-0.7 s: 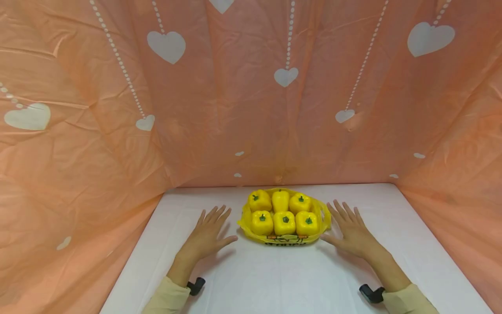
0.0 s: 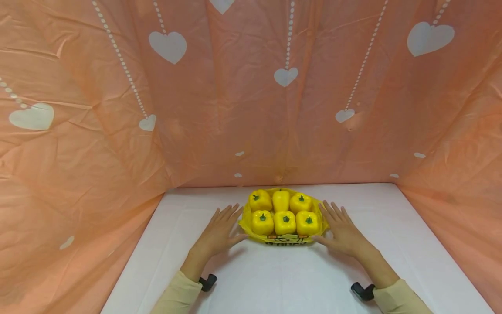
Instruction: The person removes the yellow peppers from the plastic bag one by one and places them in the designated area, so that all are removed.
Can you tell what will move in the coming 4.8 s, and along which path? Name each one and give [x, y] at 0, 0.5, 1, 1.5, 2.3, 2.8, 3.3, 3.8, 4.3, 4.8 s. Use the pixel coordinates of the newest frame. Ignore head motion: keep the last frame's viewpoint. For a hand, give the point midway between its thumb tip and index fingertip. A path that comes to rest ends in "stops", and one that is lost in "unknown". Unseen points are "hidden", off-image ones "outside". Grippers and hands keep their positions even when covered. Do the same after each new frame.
yellow bell pepper: [263, 222] [263, 222] [263, 222] [263, 222] [263, 221] [261, 217] [254, 209] [247, 205] [238, 201] [233, 200]
left hand: [242, 222] [249, 221] [255, 220] [256, 220] [256, 220] [253, 216] [247, 209] [239, 205] [230, 201] [226, 200]

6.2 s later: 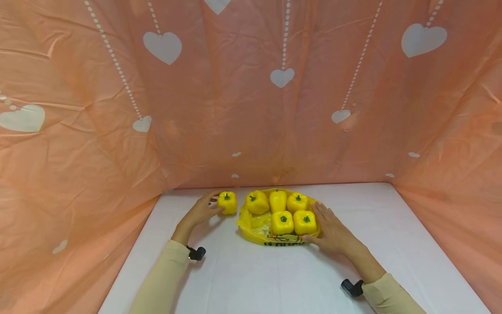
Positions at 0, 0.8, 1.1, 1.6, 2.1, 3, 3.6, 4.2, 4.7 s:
left hand: [220, 199] [220, 199] [220, 199] [222, 197] [232, 201] [253, 214] [264, 219] [272, 223] [274, 222]

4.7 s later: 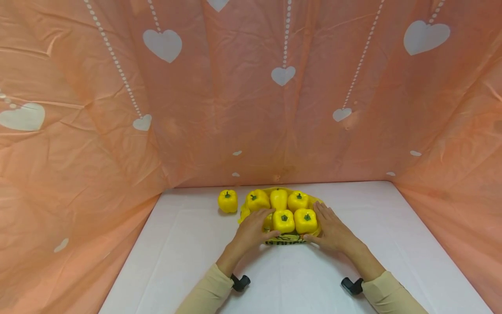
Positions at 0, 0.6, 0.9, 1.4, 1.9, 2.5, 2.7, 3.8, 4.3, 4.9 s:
yellow bell pepper: [283, 222] [283, 221] [283, 221] [278, 218] [273, 216] [264, 215] [261, 215] [244, 209] [235, 208] [226, 209]
left hand: [275, 221] [276, 220] [276, 220] [271, 217] [266, 215] [257, 214] [253, 215] [236, 209] [225, 209] [217, 209]

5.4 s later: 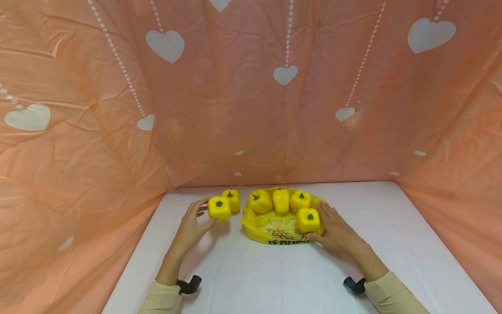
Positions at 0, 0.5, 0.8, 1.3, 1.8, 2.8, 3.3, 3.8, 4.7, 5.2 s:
yellow bell pepper: [219, 208] [212, 208] [209, 207] [207, 204] stops
left hand: [210, 209] [203, 207] [200, 206] [198, 202] [198, 201] [200, 200] [201, 200] [200, 199] [210, 197] [228, 201]

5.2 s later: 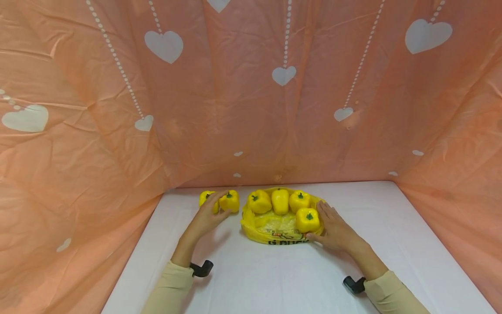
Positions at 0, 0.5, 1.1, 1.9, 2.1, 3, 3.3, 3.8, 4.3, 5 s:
left hand: [227, 202] [241, 207] [259, 212] [278, 215] [280, 215] [294, 218] [297, 218] [300, 218] [300, 217] [293, 216]

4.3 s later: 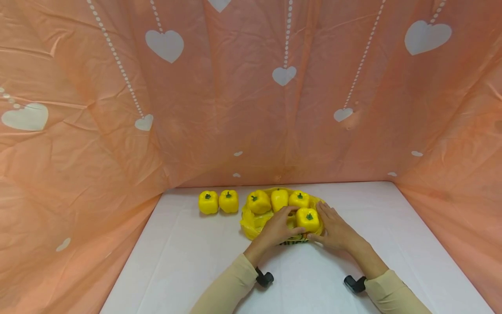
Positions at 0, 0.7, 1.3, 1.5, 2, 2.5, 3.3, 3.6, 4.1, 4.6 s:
yellow bell pepper: [307, 220] [301, 217] [292, 216] [289, 216] [281, 214] [271, 213] [255, 210] [250, 209] [240, 210] [230, 210]
left hand: [299, 217] [292, 216] [284, 215] [281, 214] [274, 213] [264, 212] [246, 210] [241, 208] [231, 210] [220, 210]

